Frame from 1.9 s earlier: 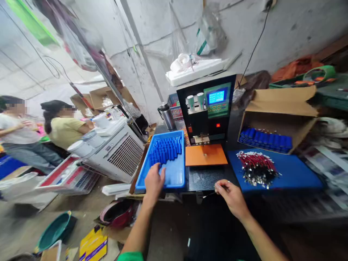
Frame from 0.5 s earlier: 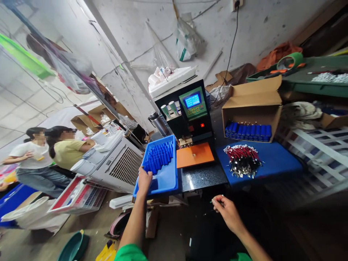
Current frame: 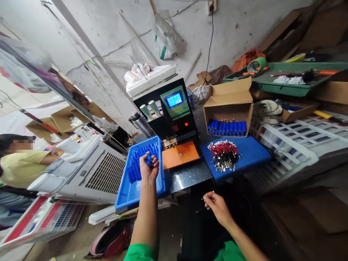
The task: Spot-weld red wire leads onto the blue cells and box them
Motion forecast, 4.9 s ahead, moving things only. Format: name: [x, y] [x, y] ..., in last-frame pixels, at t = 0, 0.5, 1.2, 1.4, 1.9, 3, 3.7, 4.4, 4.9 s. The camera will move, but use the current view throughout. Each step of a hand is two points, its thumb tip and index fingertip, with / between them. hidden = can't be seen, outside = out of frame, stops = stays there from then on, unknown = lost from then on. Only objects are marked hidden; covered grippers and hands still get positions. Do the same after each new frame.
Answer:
blue cylindrical cell: [149, 159] [154, 153] [161, 146] [162, 146] [162, 151] [172, 153] stops
red and black wire lead: [203, 205] [206, 206] [210, 203] [210, 204] [208, 207] [199, 177] [177, 145] stops
right hand: [203, 196]/[204, 200] [208, 196]/[207, 201] [212, 194]/[210, 199] [212, 195]/[210, 200] [209, 197]/[208, 202] [197, 171]/[199, 174] [174, 145]/[175, 147] unknown

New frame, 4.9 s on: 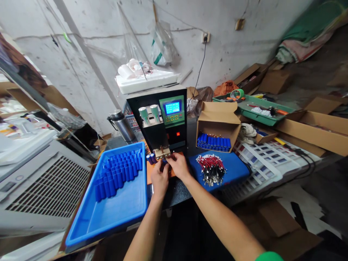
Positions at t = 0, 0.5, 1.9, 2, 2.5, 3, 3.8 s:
red and black wire lead: [169, 157] [172, 159] [171, 166] [171, 166] [175, 162] [175, 160] [173, 159]
left hand: [168, 164]/[166, 158] [169, 164]/[167, 159] [170, 168]/[170, 168] [169, 169]/[169, 168] [173, 170]/[173, 161] [169, 163]/[168, 162] [170, 163]/[169, 161]
right hand: [166, 157]/[167, 159] [172, 159]/[172, 160] [171, 166]/[171, 166] [171, 165]/[171, 166] [178, 157]/[179, 161] [178, 155]/[180, 159] [174, 155]/[175, 158]

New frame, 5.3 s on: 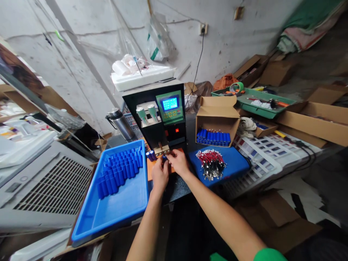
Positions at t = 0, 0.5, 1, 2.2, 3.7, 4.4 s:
blue cylindrical cell: [164, 159] [164, 159] [198, 138] [210, 128] hidden hidden
red and black wire lead: [167, 154] [170, 158] [203, 137] hidden hidden hidden
red and black wire lead: hidden hidden hidden hidden [228, 141] [189, 164]
left hand: [167, 160]/[166, 156] [169, 159]/[168, 158] [199, 142]/[195, 136] [208, 134]/[211, 125] [191, 207]/[193, 200] [186, 172]/[187, 169]
right hand: [167, 153]/[168, 157] [176, 155]/[176, 158] [239, 149]/[234, 150] [233, 150]/[228, 152] [232, 133]/[233, 135] [191, 154]/[193, 157]

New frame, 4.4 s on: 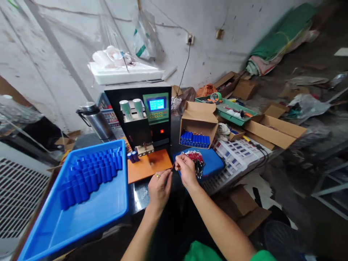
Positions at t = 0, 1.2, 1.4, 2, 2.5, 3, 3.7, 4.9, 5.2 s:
blue cylindrical cell: [131, 157] [131, 157] [123, 163] [143, 166] [146, 164] [146, 163] [147, 165] [150, 161] [150, 161]
red and black wire lead: [173, 166] [159, 177] [166, 176] [166, 174] [154, 156] [152, 156] [151, 157] [157, 158] [157, 157]
left hand: [171, 174]/[172, 171] [149, 176]/[147, 175] [133, 164]/[125, 157] [148, 165]/[148, 164] [151, 163]/[150, 159] [151, 162]/[150, 158] [151, 163]/[150, 160] [148, 165]/[147, 161] [154, 177]/[153, 175]
right hand: [176, 157]/[178, 160] [164, 174]/[165, 177] [167, 174]/[168, 178] [166, 170]/[167, 173] [154, 155]/[155, 157] [150, 156]/[150, 158] [151, 157]/[151, 158] [157, 158]/[159, 162] [157, 157]/[160, 162]

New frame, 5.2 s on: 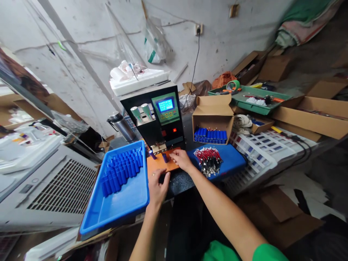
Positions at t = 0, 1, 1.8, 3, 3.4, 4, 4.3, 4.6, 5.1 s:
blue cylindrical cell: [165, 157] [167, 160] [163, 158] [162, 159] [162, 160] [161, 159] [162, 160] [162, 156] [175, 155]
red and black wire lead: [170, 154] [173, 157] [171, 154] hidden hidden [165, 153] [165, 154] [167, 152] [179, 154]
left hand: [168, 172]/[167, 170] [169, 166]/[169, 157] [168, 158]/[167, 157] [165, 159]/[165, 155] [165, 159]/[164, 155] [165, 159]/[165, 155] [165, 159]/[164, 155] [166, 156]/[165, 154] [179, 155]/[175, 151]

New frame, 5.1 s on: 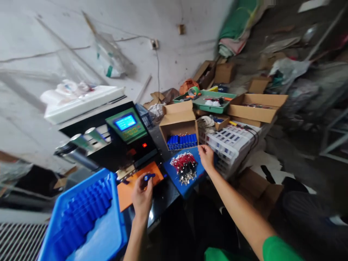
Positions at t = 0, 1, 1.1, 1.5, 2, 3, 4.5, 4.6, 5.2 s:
blue cylindrical cell: [148, 177] [178, 137] hidden hidden hidden hidden hidden hidden hidden
blue cylindrical cell: [124, 181] [124, 181] [124, 181] [124, 181] [124, 181] [124, 181] [124, 181] [124, 181] [139, 181]
red and black wire lead: hidden hidden hidden hidden hidden [176, 154] [153, 192] [154, 193] [163, 186]
left hand: [153, 176]/[150, 171] [183, 145]/[181, 137] [181, 160]/[180, 154] [172, 196]/[172, 191] [171, 197]/[171, 192] [169, 198]/[171, 194] [155, 194]/[158, 196] [152, 195]/[155, 194] [141, 181]/[142, 180]
right hand: [199, 146]/[197, 150] [200, 147]/[198, 150] [199, 148]/[198, 150] [190, 148]/[190, 150] [184, 143]/[185, 145] [172, 147]/[175, 150] [152, 193]/[155, 193] [154, 192]/[156, 192] [162, 185]/[165, 187]

